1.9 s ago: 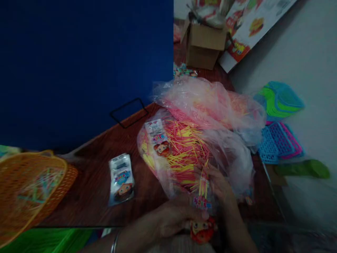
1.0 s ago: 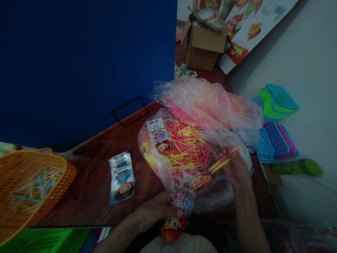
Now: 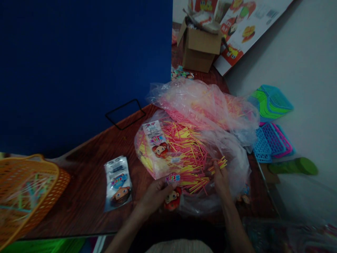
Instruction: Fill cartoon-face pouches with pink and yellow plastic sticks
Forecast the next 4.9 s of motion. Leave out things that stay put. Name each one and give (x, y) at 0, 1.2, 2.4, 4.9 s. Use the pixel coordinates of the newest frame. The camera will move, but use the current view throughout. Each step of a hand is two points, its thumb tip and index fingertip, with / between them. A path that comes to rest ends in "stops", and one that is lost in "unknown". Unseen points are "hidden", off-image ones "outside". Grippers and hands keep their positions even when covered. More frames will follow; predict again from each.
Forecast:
clear cartoon-face pouch: (173, 184) (177, 184) (177, 184) (178, 180)
bunch of pink and yellow sticks: (219, 166) (195, 181) (190, 175) (214, 168)
left hand: (180, 184)/(182, 183) (197, 163)/(201, 170) (189, 147)/(193, 151) (141, 158)/(141, 152)
right hand: (213, 162)/(211, 163) (191, 178)/(187, 183) (188, 181)/(186, 187) (210, 164)/(207, 165)

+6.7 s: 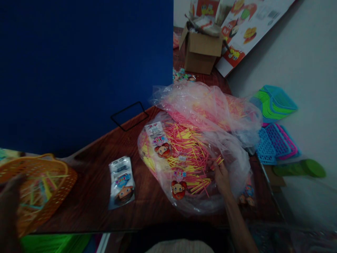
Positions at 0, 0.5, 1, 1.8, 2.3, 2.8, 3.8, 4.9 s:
clear cartoon-face pouch: (179, 179) (179, 179) (179, 179) (179, 179) (179, 179) (179, 179) (178, 169) (191, 200)
bunch of pink and yellow sticks: (217, 163) (217, 166) (204, 177) (192, 173) hidden hidden hidden hidden
right hand: (214, 162)/(210, 161) (215, 165)/(211, 165) (202, 178)/(198, 178) (191, 180)/(188, 181) (209, 181)/(202, 179) (200, 188)/(195, 184) (206, 182)/(200, 176) (191, 180)/(189, 182)

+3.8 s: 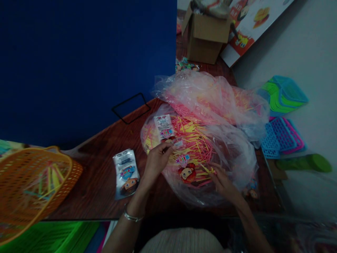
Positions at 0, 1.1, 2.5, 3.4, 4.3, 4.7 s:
clear cartoon-face pouch: (183, 162) (197, 193) (183, 174) (188, 180) (186, 178) (183, 175)
bunch of mostly yellow sticks: (210, 171) hidden (218, 163) (204, 168) (201, 170) (196, 166)
left hand: (175, 147)/(175, 149) (207, 165)/(204, 170) (185, 152)/(183, 147) (200, 157)/(203, 161) (203, 160)/(204, 165) (194, 153)/(192, 157)
right hand: (210, 175)/(204, 169) (196, 173)/(194, 175) (215, 163)/(212, 162) (204, 169)/(201, 176) (201, 168)/(198, 174) (199, 172)/(199, 180)

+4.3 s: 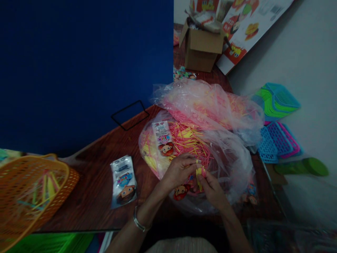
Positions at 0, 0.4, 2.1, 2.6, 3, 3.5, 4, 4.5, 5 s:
clear cartoon-face pouch: (184, 184) (181, 181) hidden hidden hidden (182, 201) (184, 188) (185, 183) (188, 180)
bunch of mostly yellow sticks: (200, 176) (194, 172) hidden hidden hidden hidden hidden hidden hidden
bunch of mostly pink sticks: hidden hidden hidden hidden (222, 174) (218, 165) (222, 168) (220, 164) (221, 163)
left hand: (201, 166)/(202, 170) (192, 158)/(190, 163) unknown
right hand: (199, 174)/(196, 180) (197, 178)/(197, 187) (207, 185)/(202, 182) (206, 193)/(201, 192) (222, 168)/(216, 170) (216, 164)/(213, 163) (218, 167)/(213, 167) (217, 163)/(212, 163) (217, 162)/(211, 162)

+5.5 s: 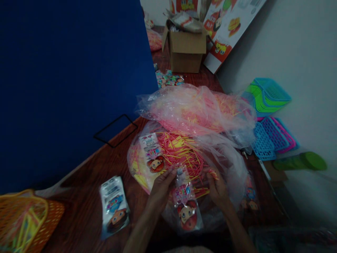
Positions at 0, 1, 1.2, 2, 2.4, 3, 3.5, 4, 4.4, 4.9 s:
clear cartoon-face pouch: (185, 200) (175, 202) (175, 205) (177, 204) (175, 194) (174, 198) (172, 201) (176, 204) stops
bunch of mostly pink sticks: (212, 174) (196, 170) (192, 168) (193, 167) (194, 173) (180, 187) (176, 188) (181, 194) stops
left hand: (178, 172)/(178, 173) (191, 185)/(186, 187) (192, 187)/(188, 188) (187, 182)/(185, 178) (184, 176)/(191, 174) (180, 174)/(186, 175) (172, 171)/(181, 172) (181, 177)/(190, 181) (185, 179)/(194, 182) (185, 178)/(194, 182)

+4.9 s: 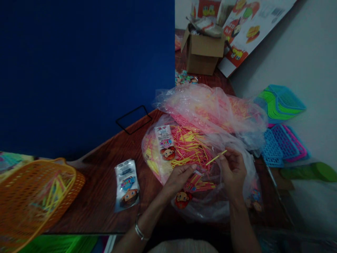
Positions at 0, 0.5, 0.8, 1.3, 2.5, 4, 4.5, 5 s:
clear cartoon-face pouch: (187, 188) (187, 187) (186, 187) (186, 187) (189, 187) (235, 180) hidden hidden
bunch of mostly pink sticks: (194, 180) (193, 180) (193, 180) (193, 179) (195, 180) (237, 172) hidden hidden
single yellow stick: (216, 157) (209, 159) (212, 158) (205, 161) (207, 159) hidden hidden hidden
left hand: (197, 165)/(203, 171) (197, 165)/(203, 172) (196, 165)/(202, 171) (197, 165)/(202, 172) (199, 165)/(203, 173) (197, 161)/(195, 154) (120, 174)/(119, 169) unknown
right hand: (220, 157)/(223, 152) (215, 158)/(217, 153) (216, 158)/(218, 152) (211, 159)/(212, 154) (211, 159)/(212, 154) (240, 175)/(234, 172) unknown

